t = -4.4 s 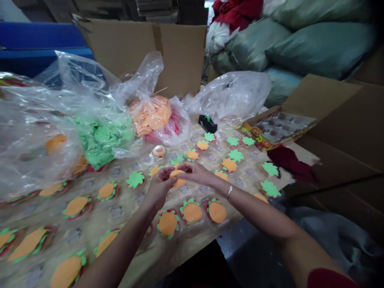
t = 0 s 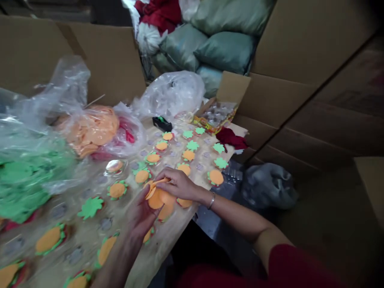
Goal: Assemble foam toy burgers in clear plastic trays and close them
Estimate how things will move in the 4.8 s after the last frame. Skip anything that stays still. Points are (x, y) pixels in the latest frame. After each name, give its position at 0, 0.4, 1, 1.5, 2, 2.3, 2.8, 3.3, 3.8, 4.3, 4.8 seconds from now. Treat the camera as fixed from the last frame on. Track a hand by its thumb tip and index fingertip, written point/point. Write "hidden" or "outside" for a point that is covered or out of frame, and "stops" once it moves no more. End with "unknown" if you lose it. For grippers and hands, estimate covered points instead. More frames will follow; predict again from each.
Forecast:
bunch of orange foam discs: (158, 194) (172, 183) (168, 182) (166, 180) (178, 178) (169, 183) (166, 183) (177, 180) (179, 188) (172, 188) (172, 182)
orange foam disc: (162, 182) (175, 172) (175, 168) (220, 160) stops
orange foam disc: hidden hidden hidden hidden hidden (201, 159) (216, 144) (218, 146) stops
orange foam disc: hidden hidden hidden hidden hidden hidden hidden hidden (185, 159) (192, 143) (191, 145)
left hand: (151, 187)/(154, 182) (173, 184)/(171, 178) (175, 181)/(171, 178) (164, 179)/(163, 174) (175, 179)/(174, 175) (174, 181)/(173, 176) (168, 182)/(168, 176) (175, 182)/(177, 173) (180, 187)/(181, 178) (173, 186)/(174, 178) (173, 183)/(171, 175)
right hand: (156, 186)/(155, 184) (180, 165)/(179, 172) (176, 167)/(177, 166) (223, 159)/(222, 157) (202, 175)/(196, 166) (207, 156)/(202, 154) (219, 143)/(217, 143) (210, 147)/(207, 145) (188, 153)/(186, 158) (194, 144)/(192, 141) (195, 146)/(194, 143)

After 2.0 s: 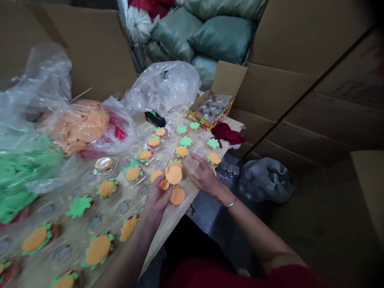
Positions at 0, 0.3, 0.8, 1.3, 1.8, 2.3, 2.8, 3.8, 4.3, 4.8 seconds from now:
bunch of orange foam discs: (167, 177) (158, 182) (155, 182) (166, 179) (168, 187) (161, 187) (161, 181) hidden hidden hidden
orange foam disc: hidden (194, 156) (211, 140) (213, 142) stops
orange foam disc: hidden hidden hidden hidden (176, 156) (185, 140) (185, 142) stops
orange foam disc: hidden hidden hidden hidden hidden hidden hidden (144, 189) (149, 181) (174, 140)
left hand: (165, 177)/(164, 173) (163, 179)/(162, 175) (158, 180)/(157, 175) (164, 181)/(166, 171) (168, 186)/(170, 177) (161, 185)/(164, 176) (161, 181)/(160, 174) (143, 186)/(144, 178) (139, 174)/(147, 170) (142, 176)/(153, 174)
right hand: (192, 173)/(186, 164) (198, 153)/(194, 151) (213, 139)/(211, 139) (203, 144)/(199, 141) (178, 151)/(176, 155) (188, 140)/(186, 137) (188, 142)/(187, 139) (183, 129)/(180, 129) (173, 143)/(166, 141) (177, 141)/(178, 143)

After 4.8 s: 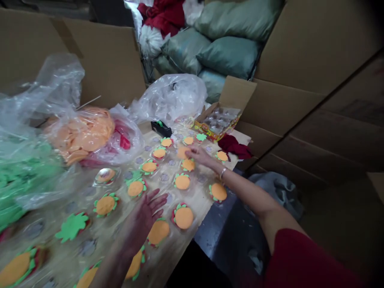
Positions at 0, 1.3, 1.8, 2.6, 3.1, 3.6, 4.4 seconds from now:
orange foam disc: (182, 151) (203, 141) stops
left hand: (148, 192)/(159, 189) outside outside outside outside outside outside
right hand: (186, 152)/(186, 155) (198, 227)/(192, 219) (189, 228)/(185, 217) (188, 227)/(184, 218) (188, 226)/(182, 220) stops

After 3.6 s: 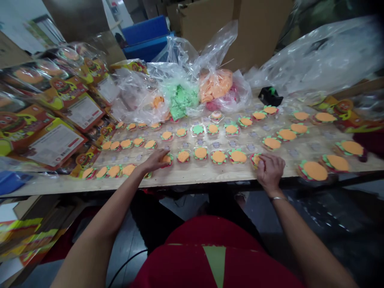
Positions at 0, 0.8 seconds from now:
left hand: (169, 163)/(170, 153) (164, 161)/(160, 158)

